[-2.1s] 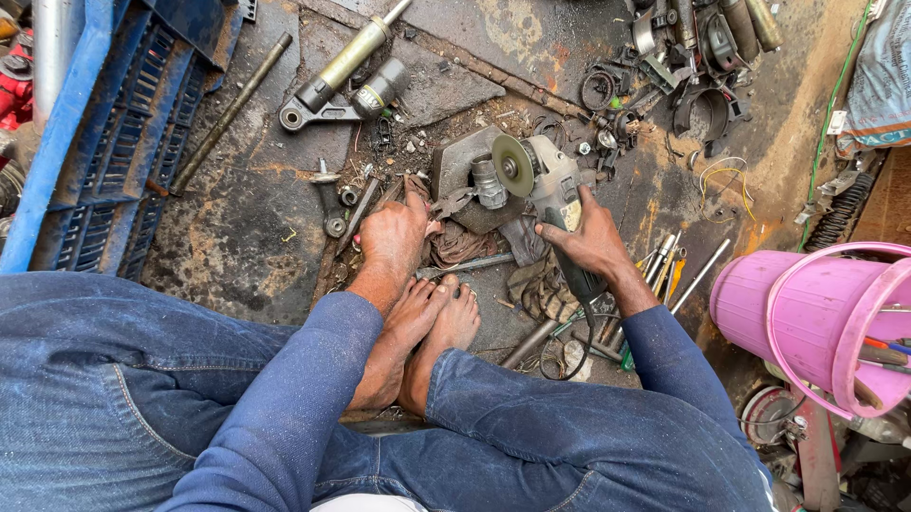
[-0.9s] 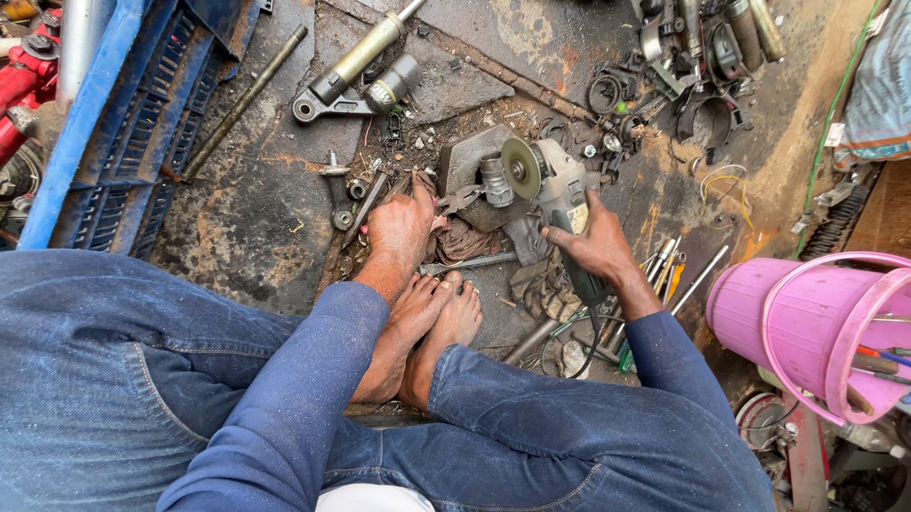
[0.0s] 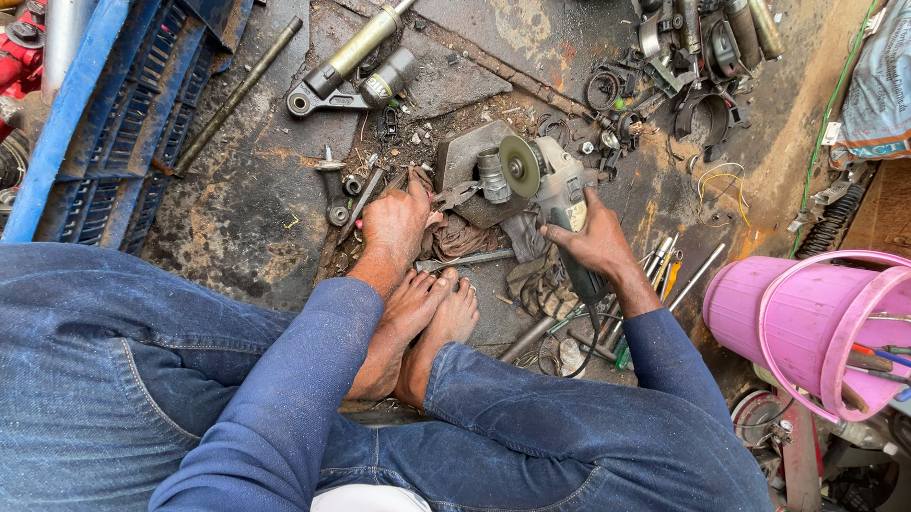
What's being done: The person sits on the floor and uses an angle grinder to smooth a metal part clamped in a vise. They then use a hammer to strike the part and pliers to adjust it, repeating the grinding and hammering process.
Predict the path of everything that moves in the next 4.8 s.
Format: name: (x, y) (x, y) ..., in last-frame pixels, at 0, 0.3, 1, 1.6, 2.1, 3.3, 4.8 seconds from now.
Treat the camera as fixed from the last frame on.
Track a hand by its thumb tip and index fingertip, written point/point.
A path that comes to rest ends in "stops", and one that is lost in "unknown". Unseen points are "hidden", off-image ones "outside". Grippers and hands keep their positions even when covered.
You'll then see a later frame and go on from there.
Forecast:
angle grinder: (559, 199) (566, 204) (588, 351) (654, 422) (663, 406) (674, 424) (658, 434)
red-handled pliers: (446, 199) (452, 198) (515, 187) (506, 195) (447, 180) (538, 192) (491, 222)
small silver metal part: (492, 176) (495, 176) (540, 166) (591, 172) stops
left hand: (440, 218)/(401, 196) (435, 217)/(404, 198) (433, 212)/(406, 193) (410, 208)/(383, 184) (360, 224)/(331, 201) (426, 206)/(407, 176) (399, 243)/(371, 224)
right hand: (543, 232)/(591, 185) (553, 244)/(579, 205) (616, 372)/(590, 359) (641, 426)/(648, 413) (663, 407)/(652, 403) (683, 424)/(690, 439) (518, 278)/(543, 267)

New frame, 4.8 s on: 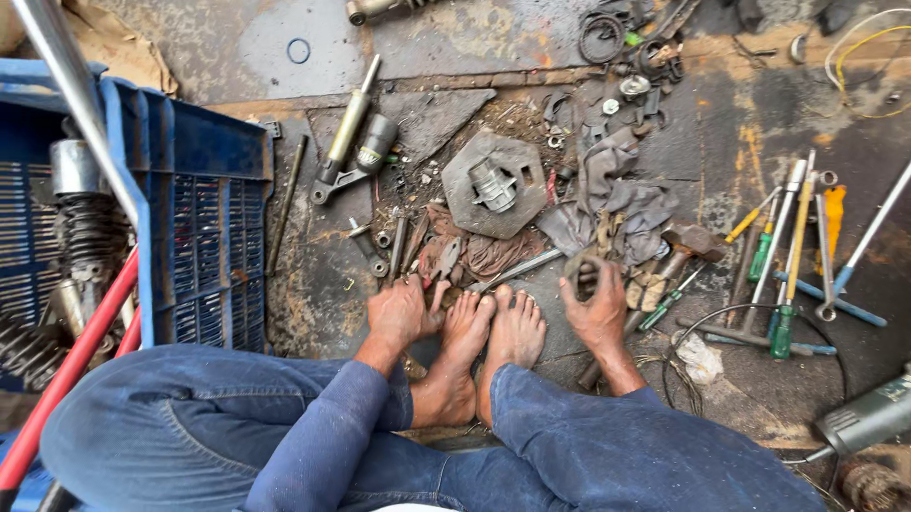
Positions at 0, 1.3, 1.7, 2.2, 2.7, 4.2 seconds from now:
red-handled pliers: (440, 272) (506, 261) stops
steel chisel: (518, 269) (532, 261) (539, 249) (505, 243) (526, 253) (528, 136)
grey rag: (609, 196) (595, 201) (567, 187) (717, 104) (694, 110) (694, 110)
dirty tan work glove: (591, 270) (617, 246) hidden hidden hidden hidden
left hand: (439, 294)/(412, 288) (528, 268)/(531, 250) (545, 265)/(558, 220) (531, 258)/(533, 227) (536, 267)/(537, 241) (548, 162)/(541, 150)
right hand: (564, 281)/(588, 260) (636, 242)/(647, 198) (579, 246)/(598, 193) (762, 116)/(785, 115) (612, 214)/(588, 210) (580, 227)/(604, 200)

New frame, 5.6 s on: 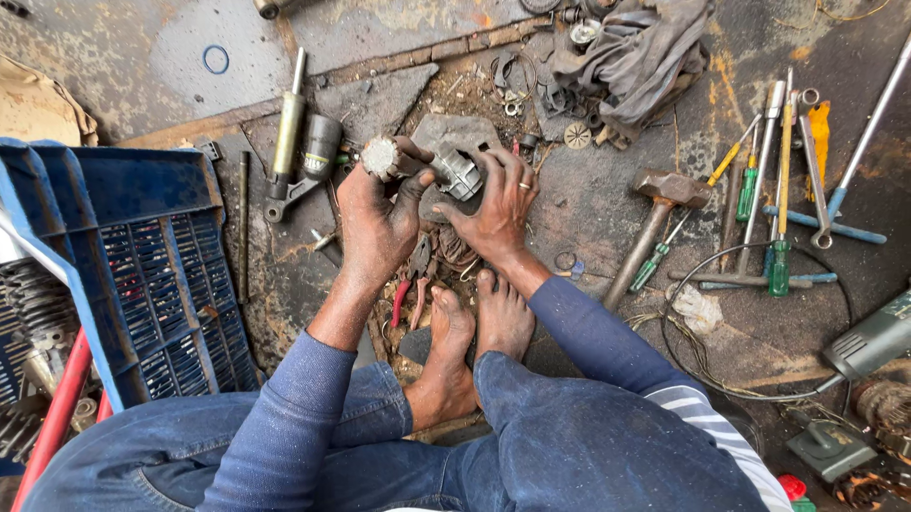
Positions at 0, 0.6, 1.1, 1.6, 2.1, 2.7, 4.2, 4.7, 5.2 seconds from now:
small silver metal part: (457, 174) (428, 186) stops
steel chisel: (384, 159) (403, 180) (424, 177) (417, 190) (408, 188) (420, 192) (463, 209) (466, 201) (460, 198)
small sledge hammer: (648, 232) (648, 232) (613, 261) (633, 250) (873, 221) (282, 504) (516, 329) (498, 336) (496, 355)
left hand: (430, 173)/(420, 157) (442, 185)/(430, 165) (464, 176)/(440, 186) (460, 175)/(423, 198) (434, 177)/(413, 194) (441, 185)/(435, 163) (489, 221)/(475, 199) (493, 213)/(483, 181) (484, 207)/(475, 186)
right hand: (435, 211)/(483, 154) (497, 225)/(539, 188) (605, 260)/(642, 250) (633, 262)/(657, 228) (759, 196)/outside (453, 362)/(469, 291) (551, 347)/(577, 274) (533, 358)/(565, 277) (557, 375)/(576, 296)

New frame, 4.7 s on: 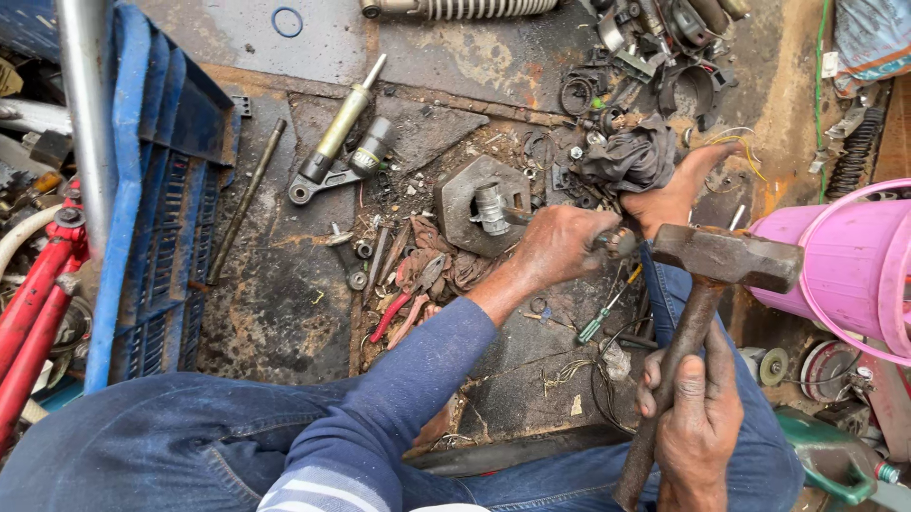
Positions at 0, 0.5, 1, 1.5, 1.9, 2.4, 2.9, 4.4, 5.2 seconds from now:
small sledge hammer: (689, 334) (698, 340) (647, 324) (668, 330) (666, 318) (675, 318) (645, 340) (765, 429) (711, 341)
left hand: (605, 251)/(613, 225) (598, 243)/(605, 227) (599, 235)/(611, 221) (610, 245)/(620, 222) (602, 231)/(609, 219) (592, 232)/(602, 217) (583, 247)/(597, 221) (590, 244)/(596, 228) (591, 235)/(595, 221)
right hand: (689, 356)/(696, 309) (695, 372)/(697, 324) (658, 330)/(640, 304) (670, 352)/(658, 312) (668, 332)/(661, 292) (678, 321)/(692, 280) (643, 354)/(634, 325) (626, 180)/(755, 149) (699, 348)/(675, 347)

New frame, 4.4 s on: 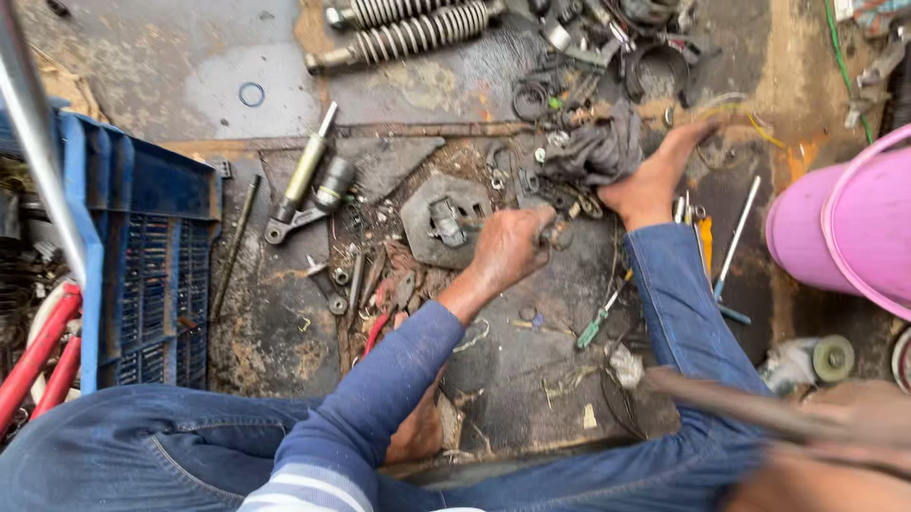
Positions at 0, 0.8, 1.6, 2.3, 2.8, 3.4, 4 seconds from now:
steel chisel: (530, 232) (522, 220) (527, 194) (455, 184) (434, 172) (434, 181) (447, 177)
small sledge hammer: (783, 415) (672, 320) (619, 288) (658, 288) (659, 301) (659, 299) (653, 298)
left hand: (548, 241)/(548, 225) (541, 231)/(537, 217) (534, 214)/(535, 195) (486, 174)/(480, 180) (454, 192)/(439, 165) (447, 213)/(454, 181) (452, 209)/(459, 174)
right hand: (588, 173)/(709, 114) (658, 329)/(638, 332) (613, 313)/(597, 323) (670, 298)/(628, 304) (665, 314)/(625, 321) (666, 313)/(625, 320) (657, 309)/(620, 319)

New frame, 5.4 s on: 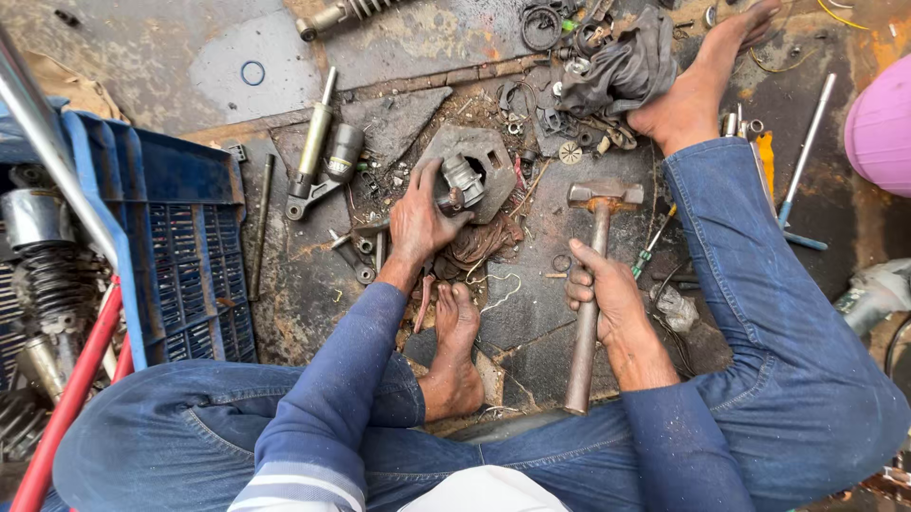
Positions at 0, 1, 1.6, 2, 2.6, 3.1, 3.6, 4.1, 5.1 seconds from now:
steel chisel: (373, 228) hidden (353, 188) (389, 193) (401, 188) (447, 176) (457, 186) (459, 174) (489, 200)
small sledge hammer: (594, 270) (594, 267) (572, 273) (581, 269) (584, 270) (593, 258) (505, 263) (841, 292) outside
left hand: (466, 218)/(434, 157) (465, 219)/(426, 146) (386, 158)/(386, 178) (416, 162)/(415, 194) (426, 161)/(422, 190) (482, 152)/(482, 166) (497, 182)/(467, 167) (475, 176)/(463, 169) (505, 204)/(497, 191)
right hand: (575, 243)/(584, 262) (578, 240)/(583, 257) (549, 245)/(559, 262) (562, 241)/(569, 253) (564, 242)/(570, 255) (565, 256)/(578, 268) (501, 292)/(517, 286) (603, 211)/(605, 198) (531, 151)/(602, 57)

